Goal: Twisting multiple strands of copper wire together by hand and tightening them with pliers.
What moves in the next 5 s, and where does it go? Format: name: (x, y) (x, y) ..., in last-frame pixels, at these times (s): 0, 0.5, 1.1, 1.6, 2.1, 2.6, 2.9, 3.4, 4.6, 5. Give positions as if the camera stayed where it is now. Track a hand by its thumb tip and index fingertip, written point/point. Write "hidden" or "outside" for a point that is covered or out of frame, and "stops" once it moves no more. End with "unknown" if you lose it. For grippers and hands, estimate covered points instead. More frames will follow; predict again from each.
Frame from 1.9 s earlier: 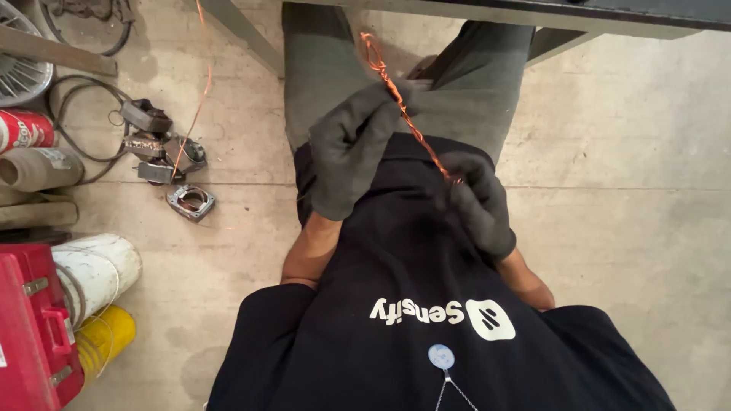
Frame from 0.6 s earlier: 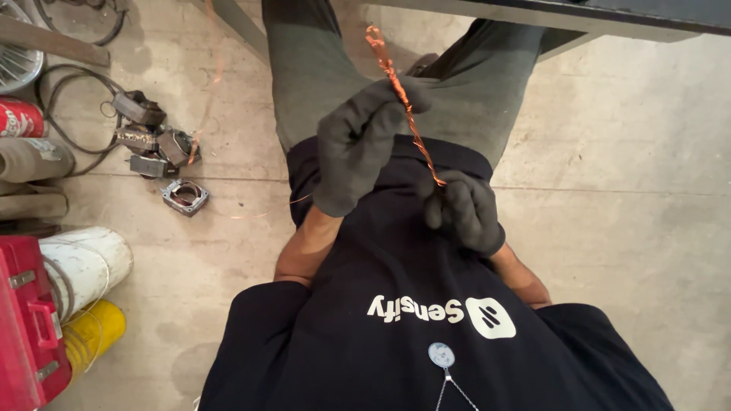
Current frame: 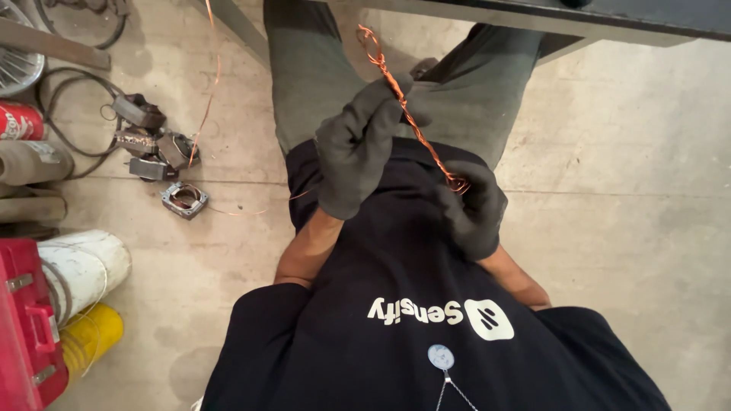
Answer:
twisted copper wire bundle: (405, 110) (406, 109) (397, 119) (392, 122) (402, 119) (400, 123) (405, 125) (407, 107) (405, 117) (411, 122)
left hand: (394, 100)/(399, 91) (387, 109)/(389, 112) (400, 108)/(409, 123) (395, 108)/(406, 109) (412, 121)/(400, 113) (414, 133)/(409, 134) (402, 110)/(407, 118) (392, 98)/(407, 88) (397, 103)/(409, 117) (404, 108)/(414, 114)
right hand: (439, 186)/(456, 160) (466, 191)/(436, 223) (460, 177)/(434, 177) (439, 193)/(421, 202) (467, 173)/(449, 158) (466, 176)/(443, 174) (439, 188)/(419, 206) (439, 186)/(445, 160) (461, 180)/(427, 178) (444, 193)/(436, 216)

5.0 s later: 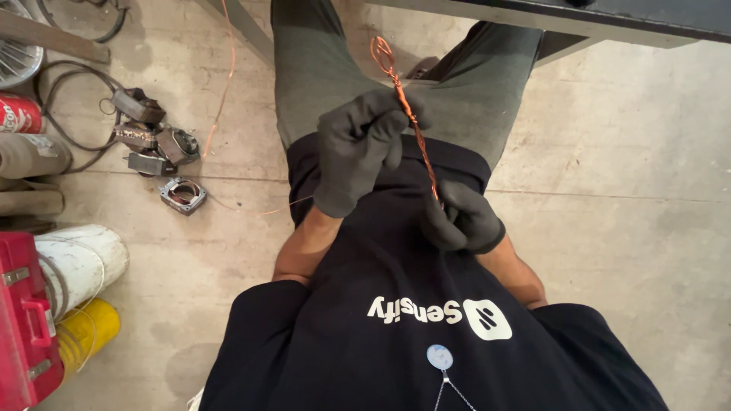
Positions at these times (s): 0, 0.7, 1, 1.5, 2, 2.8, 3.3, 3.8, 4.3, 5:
twisted copper wire bundle: (412, 119) (400, 109) (401, 116) (397, 104) (404, 105) (415, 119) (407, 105) (405, 103) (408, 115) (403, 99)
left hand: (407, 105)/(416, 110) (393, 97)/(402, 95) (396, 101)/(405, 101) (382, 94)/(399, 89) (392, 103)/(407, 80) (389, 106)/(408, 96) (388, 102)/(406, 89) (385, 95)/(401, 84) (391, 102)/(410, 97) (385, 92)/(409, 84)
right hand: (445, 191)/(438, 214) (442, 180)/(427, 158) (446, 183)/(428, 219) (438, 191)/(445, 156) (435, 184)/(436, 156) (451, 196)/(423, 201) (422, 204)/(447, 152) (437, 191)/(442, 163) (453, 201)/(430, 200) (440, 192)/(447, 163)

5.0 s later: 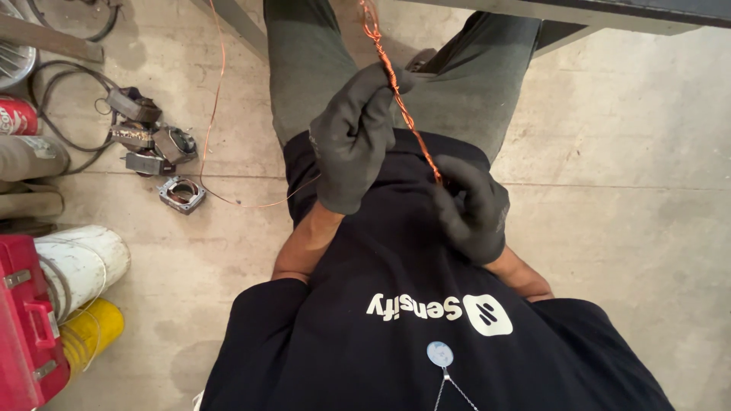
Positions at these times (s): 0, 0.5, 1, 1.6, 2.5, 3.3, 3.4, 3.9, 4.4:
twisted copper wire bundle: (397, 95) (403, 110) (397, 99) (395, 99) (401, 96) (396, 90) (395, 89) (399, 99) (398, 95)
left hand: (379, 88)/(403, 80) (389, 101)/(401, 92) (383, 90)/(402, 81) (381, 96)/(396, 82) (387, 91)/(402, 73) (379, 95)/(385, 64) (379, 91)/(388, 70) (385, 96)/(399, 79) (382, 90)/(395, 77)
right hand: (438, 188)/(444, 159) (443, 183)/(420, 192) (433, 189)/(445, 158) (447, 178)/(428, 180) (450, 179)/(434, 167) (444, 176)/(441, 151) (446, 177)/(432, 161) (420, 190)/(418, 193) (407, 205)/(427, 151)

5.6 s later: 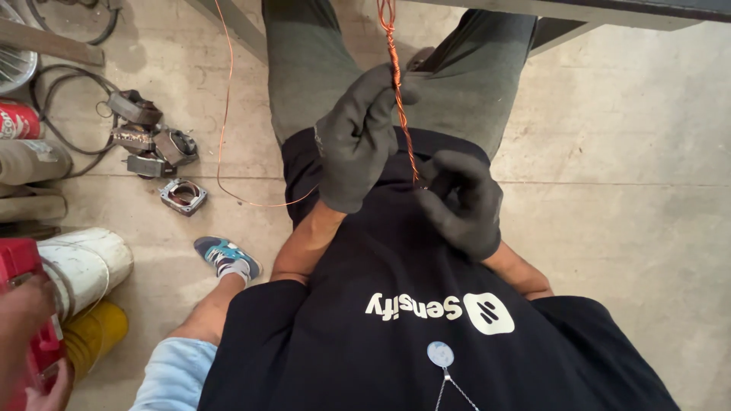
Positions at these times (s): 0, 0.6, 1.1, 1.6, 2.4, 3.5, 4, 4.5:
left hand: (385, 93)/(395, 71) (380, 98)/(395, 75) (392, 97)/(401, 79) (385, 93)/(401, 76) (379, 94)/(393, 76) (383, 92)/(393, 81) (391, 94)/(401, 77) (403, 110)/(387, 113)
right hand: (419, 192)/(441, 159) (430, 181)/(412, 173) (433, 177)/(419, 189) (419, 187)/(428, 156) (437, 179)/(421, 168) (440, 174)/(421, 160) (421, 173)/(422, 159) (444, 163)/(441, 159)

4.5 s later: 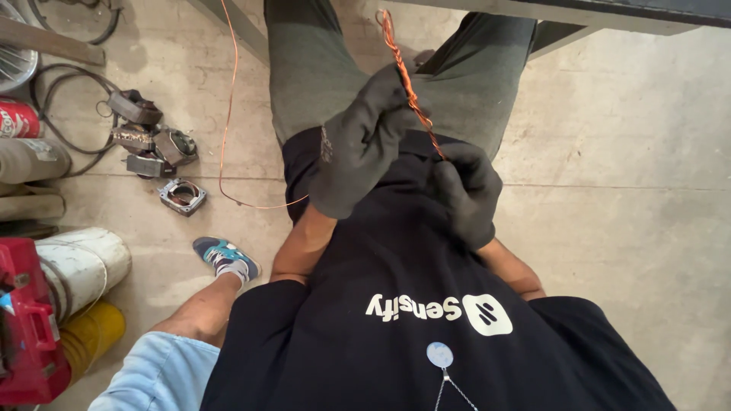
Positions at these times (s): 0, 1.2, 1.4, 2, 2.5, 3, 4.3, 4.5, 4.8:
twisted copper wire bundle: (410, 91) (402, 94) (399, 92) (400, 93) (403, 94) (395, 88) (392, 100) (387, 93) (383, 89)
left hand: (404, 110)/(387, 114) (392, 95)/(399, 80) (375, 104)/(388, 81) (392, 100)/(397, 93) (393, 111)/(404, 92) (383, 92)/(407, 100) (384, 98)/(397, 101) (380, 95)/(387, 91) (375, 93)/(387, 88)
right hand: (443, 164)/(441, 159) (425, 173)/(431, 147) (443, 177)/(429, 155) (429, 180)/(427, 154) (442, 168)/(425, 168) (447, 160)/(429, 153) (432, 168)/(421, 184) (443, 167)/(426, 148) (437, 170)/(425, 144)

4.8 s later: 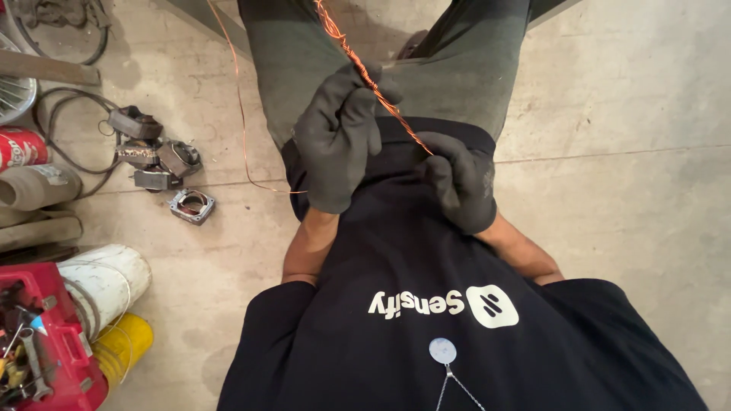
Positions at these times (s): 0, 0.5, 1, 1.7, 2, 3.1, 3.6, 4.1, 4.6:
twisted copper wire bundle: (371, 82) (376, 87) (381, 90) (375, 77) (372, 80) (373, 81) (365, 78) (376, 85) (353, 86)
left hand: (363, 88)/(375, 81) (385, 103)/(372, 47) (370, 92)/(389, 87) (365, 83)/(378, 73) (366, 91)/(385, 89) (365, 89)/(387, 93) (356, 89)/(375, 87) (361, 92)/(383, 86) (350, 92)/(377, 96)
right hand: (437, 160)/(422, 134) (427, 153)/(404, 163) (431, 158)/(418, 179) (423, 168)/(420, 124) (429, 162)/(406, 148) (422, 160)/(406, 153) (413, 157)/(404, 134) (421, 155)/(399, 170) (417, 160)/(397, 157)

